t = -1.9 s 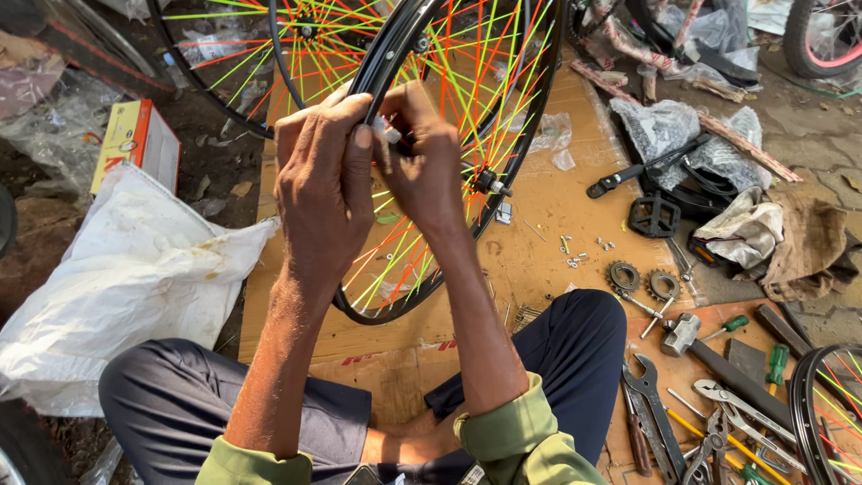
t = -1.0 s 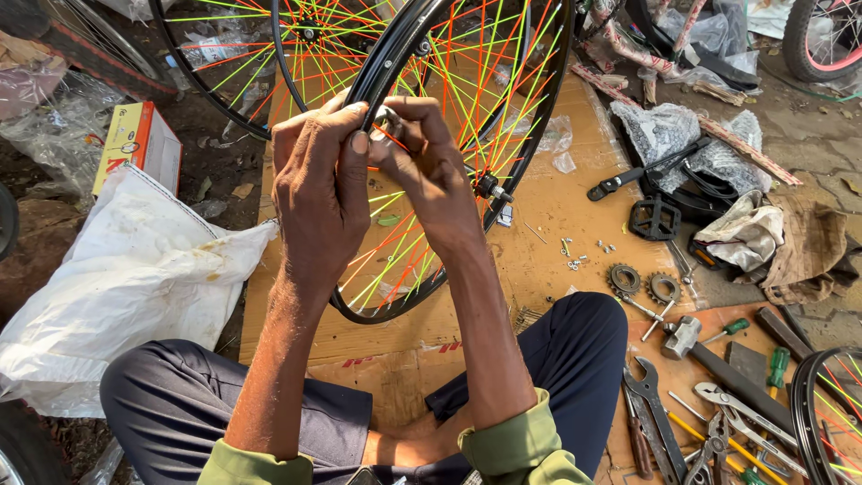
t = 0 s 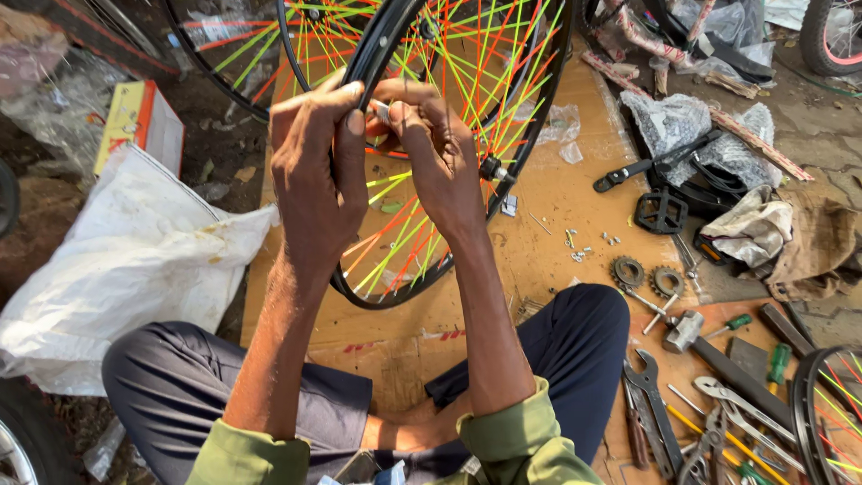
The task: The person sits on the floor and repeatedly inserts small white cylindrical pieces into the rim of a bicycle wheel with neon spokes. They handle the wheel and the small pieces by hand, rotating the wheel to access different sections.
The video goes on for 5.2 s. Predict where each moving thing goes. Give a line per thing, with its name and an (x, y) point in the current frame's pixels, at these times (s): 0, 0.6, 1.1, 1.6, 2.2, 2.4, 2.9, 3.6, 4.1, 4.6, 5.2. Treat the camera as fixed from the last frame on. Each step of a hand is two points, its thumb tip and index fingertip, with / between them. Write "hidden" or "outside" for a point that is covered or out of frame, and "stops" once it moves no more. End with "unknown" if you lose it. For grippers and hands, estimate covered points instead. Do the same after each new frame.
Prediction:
small round silver spoke wrench: (381, 112) (388, 98) (401, 82) (390, 84) (401, 84) (393, 101) (389, 98) (419, 81) (401, 108) (387, 102) (384, 114)
left hand: (353, 114)/(355, 93) (359, 116)/(362, 91) (355, 135)/(356, 115) (347, 143)/(347, 124) (354, 153)/(355, 131) (350, 155)/(353, 133) (348, 161)/(349, 143) (368, 106)/(367, 79) (378, 118)/(373, 88) (359, 106)/(359, 84) (360, 111)/(362, 94)
right hand: (403, 100)/(386, 102) (370, 131)/(406, 129) (397, 96)/(403, 42) (395, 100)/(411, 93) (382, 110)/(411, 82) (378, 105)/(390, 66) (376, 120)/(397, 126) (412, 101)/(429, 57) (380, 126)/(384, 83) (362, 135)/(388, 90) (362, 133)/(373, 91)

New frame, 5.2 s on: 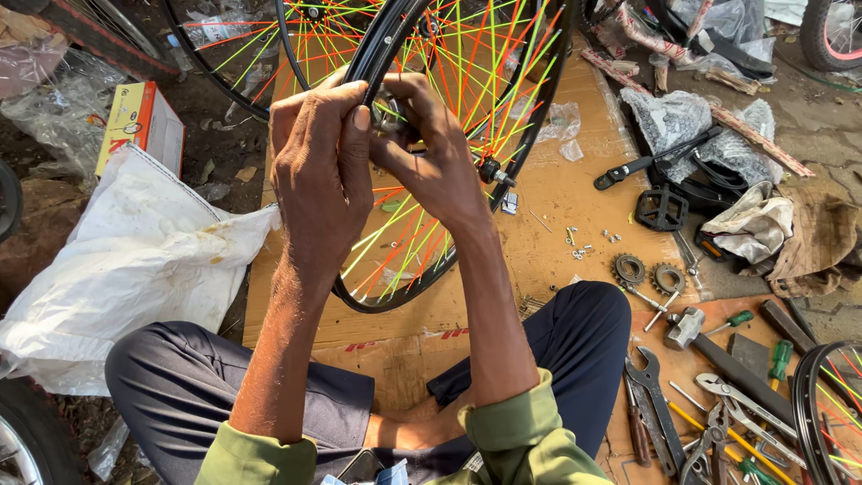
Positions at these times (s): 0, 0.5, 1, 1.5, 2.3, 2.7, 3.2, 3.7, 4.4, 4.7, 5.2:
small round silver spoke wrench: (385, 113) (394, 112) (387, 107) (380, 107) (379, 118) (402, 91) (384, 109) (379, 110) (379, 122) (373, 118) (384, 114)
left hand: (361, 110)/(363, 93) (362, 114)/(361, 95) (360, 119)/(362, 99) (358, 118)/(358, 99) (359, 126)/(358, 109) (355, 129)/(355, 110) (349, 161)/(347, 142) (358, 114)/(361, 98) (358, 116)/(362, 98) (357, 116)/(361, 101) (363, 123)/(363, 110)
right hand: (362, 132)/(374, 90) (374, 133)/(403, 117) (369, 131)/(398, 126) (395, 91)/(392, 106) (377, 142)/(401, 136) (392, 114)/(409, 65) (363, 128)/(362, 101) (363, 121)/(373, 86) (365, 125)/(365, 86) (378, 132)/(367, 94) (379, 141)/(396, 123)

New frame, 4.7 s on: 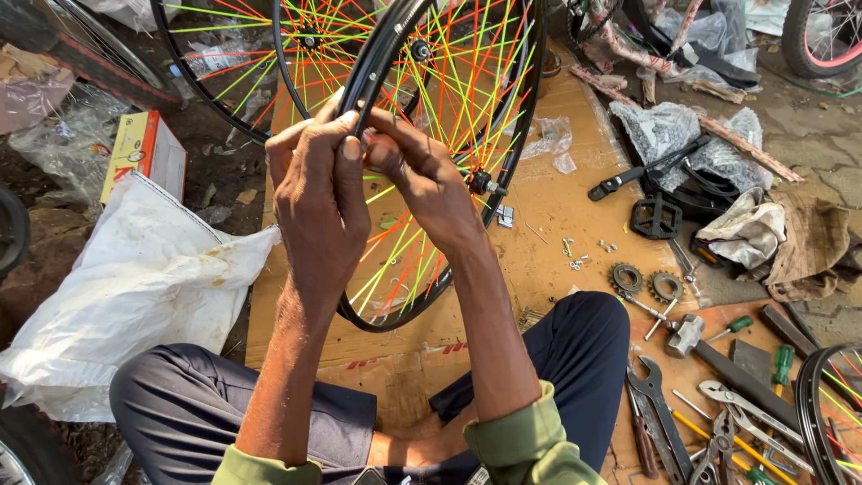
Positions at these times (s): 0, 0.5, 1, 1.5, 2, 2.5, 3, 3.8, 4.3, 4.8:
small round silver spoke wrench: (368, 140) (378, 136) (394, 126) (384, 129) (377, 146) (376, 130) (383, 146) (407, 116) (393, 109) (392, 122)
left hand: (352, 140)/(356, 125) (358, 146)/(357, 134) (355, 177)/(354, 156) (347, 182)/(348, 164) (358, 139)/(353, 130) (353, 148)/(353, 132) (361, 150)/(359, 137) (356, 157)/(353, 146) (357, 163)/(355, 146) (363, 167)/(361, 157)
right hand: (373, 153)/(362, 118) (374, 162)/(390, 144) (382, 153)/(401, 87) (382, 148)/(404, 130) (383, 152)/(398, 151) (391, 123)/(380, 133) (369, 165)/(392, 155) (398, 143)/(420, 109) (371, 116)/(377, 89) (356, 125)/(353, 91)

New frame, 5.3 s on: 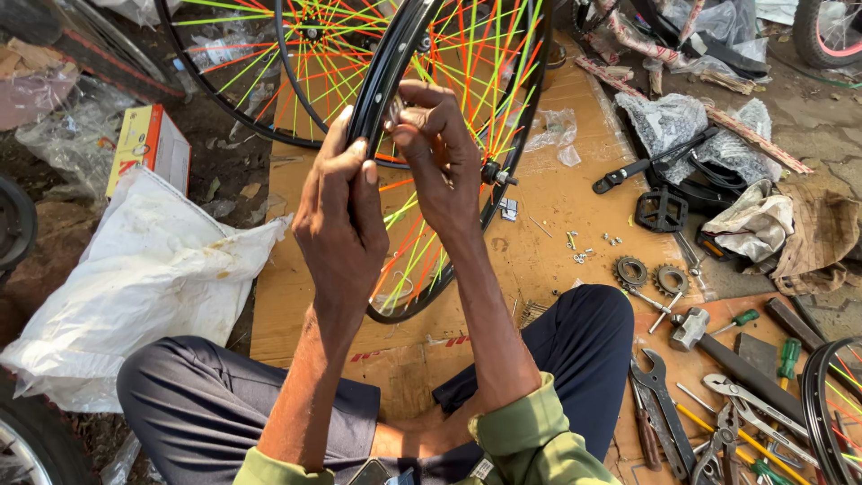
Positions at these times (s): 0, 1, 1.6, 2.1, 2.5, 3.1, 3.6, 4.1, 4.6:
small round silver spoke wrench: (395, 112) (406, 112) (408, 118) (424, 103) (419, 111) (396, 118) (394, 109) (406, 104) (386, 112)
left hand: (362, 162)/(358, 147) (369, 158)/(367, 148) (378, 165)/(374, 154) (385, 167)/(382, 157) (382, 167)/(377, 152) (367, 169)/(362, 157) (355, 172)/(352, 156) (354, 202)/(350, 190) (343, 214)/(335, 206)
right hand: (398, 132)/(410, 136) (393, 99)/(393, 84) (402, 133)/(424, 138) (439, 95)/(416, 101) (401, 139)/(438, 110) (401, 128)/(387, 96) (389, 135)/(407, 114) (398, 129)/(405, 65) (365, 136)/(404, 99)

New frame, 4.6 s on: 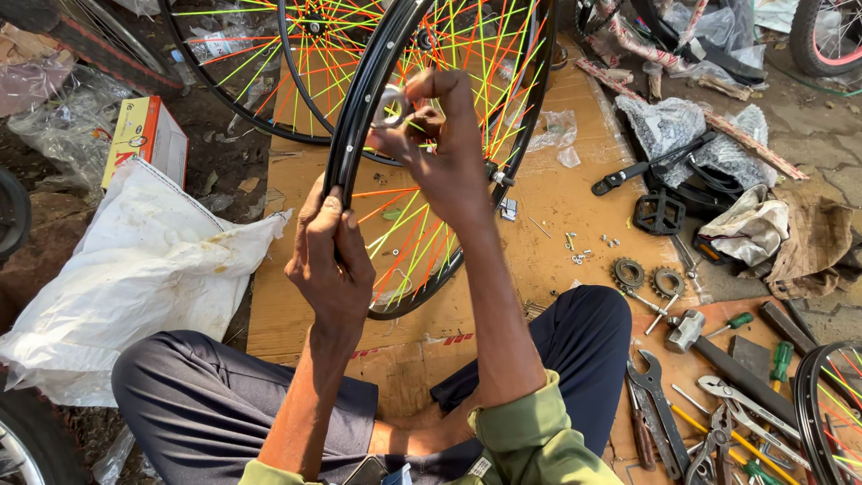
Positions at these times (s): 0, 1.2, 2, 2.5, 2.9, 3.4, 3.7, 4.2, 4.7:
black bicycle wheel with neon spokes: (446, 152) (450, 155) (449, 155) (453, 151) (451, 153) (453, 155) (448, 158) (452, 157) (466, 157)
small round silver spoke wrench: (391, 108) (401, 115) (386, 119) (404, 115) (401, 124) (397, 132) (404, 139) (406, 109) (417, 123)
left hand: (345, 210)/(337, 201) (347, 214)/(340, 201) (363, 146)/(361, 111) (370, 176)/(367, 142) (369, 185)/(365, 155) (368, 197)/(361, 164) (393, 120)/(390, 76) (383, 133)/(385, 79) (392, 148)/(398, 97)
right hand: (369, 132)/(409, 95) (377, 136)/(415, 145) (368, 137)/(398, 133) (399, 130)/(397, 80) (379, 122)/(381, 98) (375, 151)/(396, 105) (393, 159)/(408, 141) (410, 123)/(412, 73) (405, 154)/(413, 109)

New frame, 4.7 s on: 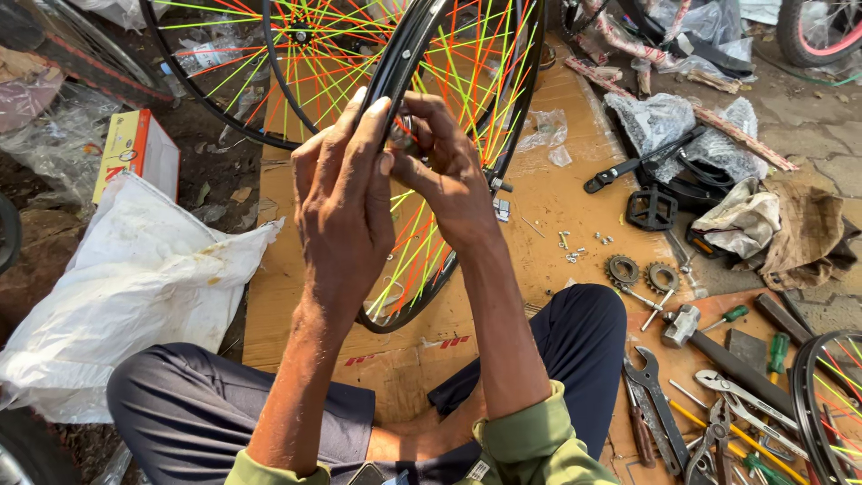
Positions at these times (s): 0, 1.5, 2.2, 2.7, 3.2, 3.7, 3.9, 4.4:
black bicycle wheel with neon spokes: (451, 162) (433, 159) (443, 158) (452, 159) (455, 160) (446, 159) (454, 161) (442, 159)
small round silver spoke wrench: (403, 129) (408, 120) (381, 125) (394, 118) (414, 102) (393, 125) (411, 123) (385, 134)
left hand: (378, 156)/(380, 105) (366, 107)/(369, 69) (361, 130)/(364, 92) (378, 128)/(380, 94) (369, 157)/(370, 119) (352, 186)/(356, 151) (369, 189)/(370, 152) (348, 197)/(347, 162)
right hand: (391, 161)/(397, 116) (399, 145)/(419, 99) (378, 122)/(371, 89) (387, 144)/(400, 143) (409, 124)/(412, 77) (394, 145)/(387, 97) (389, 129)/(408, 101) (370, 160)/(374, 111)

